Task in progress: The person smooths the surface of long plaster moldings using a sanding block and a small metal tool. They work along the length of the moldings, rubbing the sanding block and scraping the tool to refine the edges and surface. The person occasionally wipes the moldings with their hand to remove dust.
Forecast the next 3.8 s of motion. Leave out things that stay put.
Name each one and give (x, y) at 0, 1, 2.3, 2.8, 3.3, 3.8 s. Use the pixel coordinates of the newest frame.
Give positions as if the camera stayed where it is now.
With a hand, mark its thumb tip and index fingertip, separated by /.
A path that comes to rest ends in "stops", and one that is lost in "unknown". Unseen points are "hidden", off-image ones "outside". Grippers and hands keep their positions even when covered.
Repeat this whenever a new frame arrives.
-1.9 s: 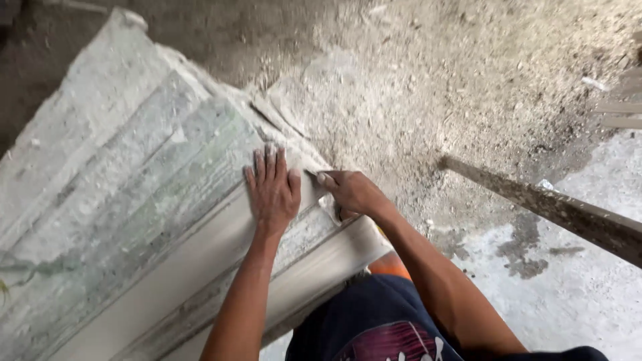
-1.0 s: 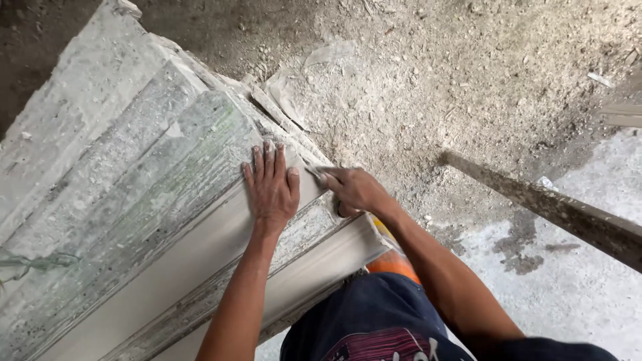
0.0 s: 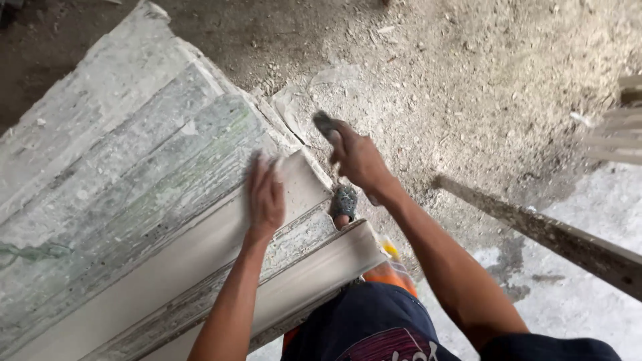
small metal scraper with red handle: (331, 132) (279, 153) (310, 152) (315, 164) (358, 145) (333, 138)
left hand: (274, 178)/(269, 156) (154, 247)/(138, 246) (161, 249)/(146, 246) (164, 253)/(149, 251) stops
right hand: (329, 137)/(322, 133) (285, 159)/(301, 158) (306, 163)/(318, 159) (320, 160)/(327, 156) (361, 145)/(351, 138) (324, 148)/(327, 135)

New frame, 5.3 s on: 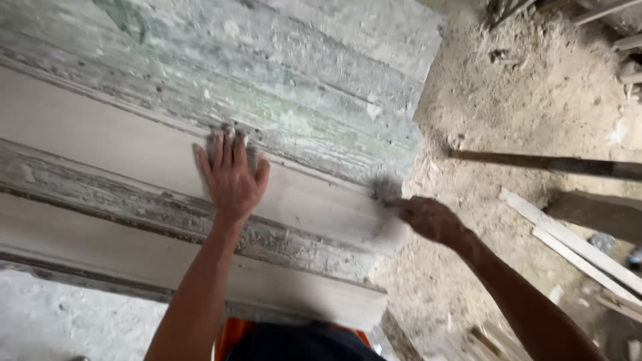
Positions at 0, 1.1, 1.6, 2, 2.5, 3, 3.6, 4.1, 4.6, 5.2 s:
small metal scraper with red handle: (399, 205) (400, 187) (403, 197) (399, 201) (397, 193) (393, 189) (425, 207) (390, 196) (406, 184) (367, 198)
right hand: (396, 211)/(388, 201) (406, 205)/(395, 185) (409, 202)/(398, 182) (398, 206)/(398, 194) (402, 189)/(403, 181) (395, 188)/(393, 181) (416, 201)/(414, 190) (388, 201)/(388, 187) (405, 203)/(418, 190) (366, 204)/(369, 195)

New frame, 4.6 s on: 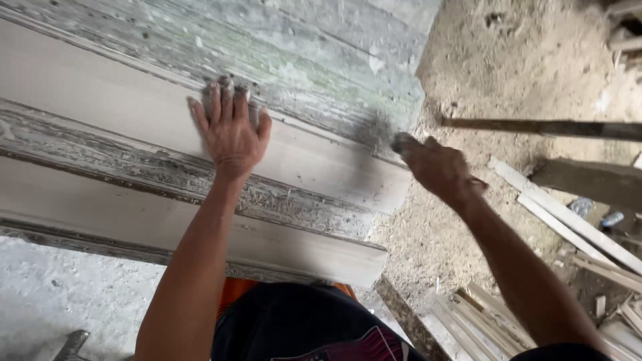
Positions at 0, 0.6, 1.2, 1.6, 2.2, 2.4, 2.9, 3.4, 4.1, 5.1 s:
small metal scraper with red handle: (410, 148) (369, 165) (359, 162) (378, 169) (376, 170) (387, 174) (354, 163) (303, 138) (261, 121) (286, 142)
left hand: (263, 117)/(243, 99) (267, 119)/(246, 100) (261, 118)/(241, 98) (257, 124)/(235, 103) (151, 95)/(91, 88) (155, 93)/(103, 88) (155, 90)/(102, 85) (152, 87)/(99, 83) (148, 95)/(105, 89) (119, 98)/(98, 91)
right hand: (408, 167)/(422, 154) (369, 170)/(371, 162) (367, 165)/(376, 157) (384, 176)/(393, 177) (372, 177)/(371, 168) (383, 178)/(379, 169) (352, 167)/(351, 156) (302, 148)/(303, 140) (257, 129)/(255, 122) (273, 144)/(277, 133)

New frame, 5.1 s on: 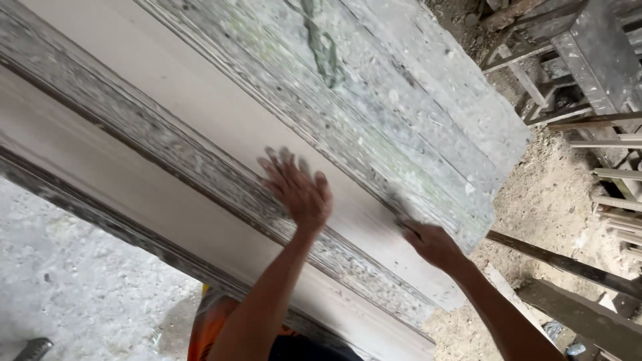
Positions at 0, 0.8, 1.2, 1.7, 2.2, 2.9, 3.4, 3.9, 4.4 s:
small metal scraper with red handle: (407, 227) (338, 170) (208, 51) (235, 77) (229, 79) outside outside outside outside
left hand: (319, 168)/(290, 153) (139, 29)/(89, 25) (143, 27)/(93, 19) (132, 22)/(88, 16) outside outside outside outside outside
right hand: (400, 227)/(396, 215) (332, 173)/(330, 164) (212, 64)/(209, 57) (226, 80)/(238, 77) (213, 78)/(227, 70) outside outside outside outside

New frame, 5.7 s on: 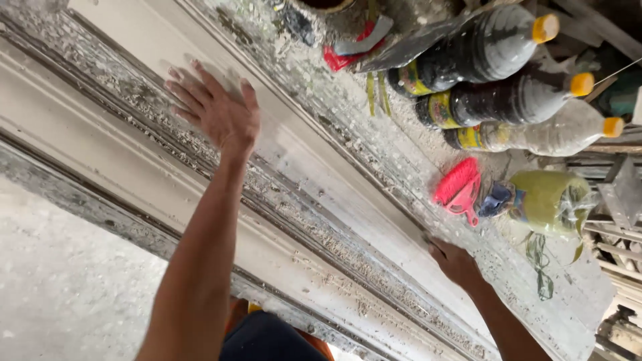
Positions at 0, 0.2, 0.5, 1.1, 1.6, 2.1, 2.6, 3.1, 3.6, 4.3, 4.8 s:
small metal scraper with red handle: (431, 244) (375, 195) (282, 108) (344, 167) (287, 114) (169, 9) (202, 40) outside (295, 105) (330, 145) outside
left hand: (242, 80)/(189, 69) (241, 82)/(191, 70) (241, 84)/(191, 68) (238, 82)/(189, 70) (193, 54)/(142, 30) outside outside outside outside outside outside
right hand: (426, 249)/(425, 235) (372, 201)/(369, 185) (273, 104)/(284, 118) (343, 172)/(341, 163) (281, 119)/(281, 101) (173, 21)/(189, 30) (194, 40)/(205, 37) outside (285, 107)/(294, 109) (320, 144)/(330, 143) outside

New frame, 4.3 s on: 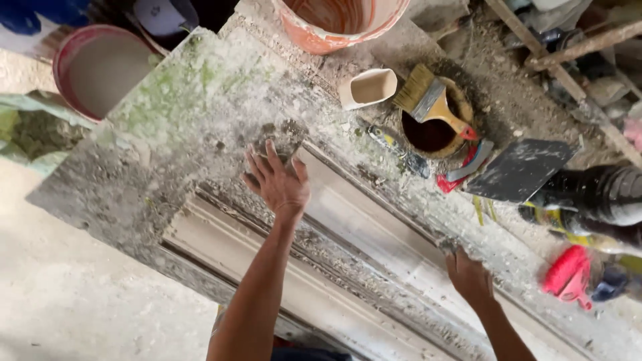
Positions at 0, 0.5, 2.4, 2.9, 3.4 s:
small metal scraper with red handle: (449, 250) (317, 179) outside outside outside
left hand: (296, 153)/(266, 141) (286, 169)/(261, 147) (503, 303)/(506, 279) unknown
right hand: (441, 250)/(447, 244) (316, 147)/(313, 152) outside outside outside

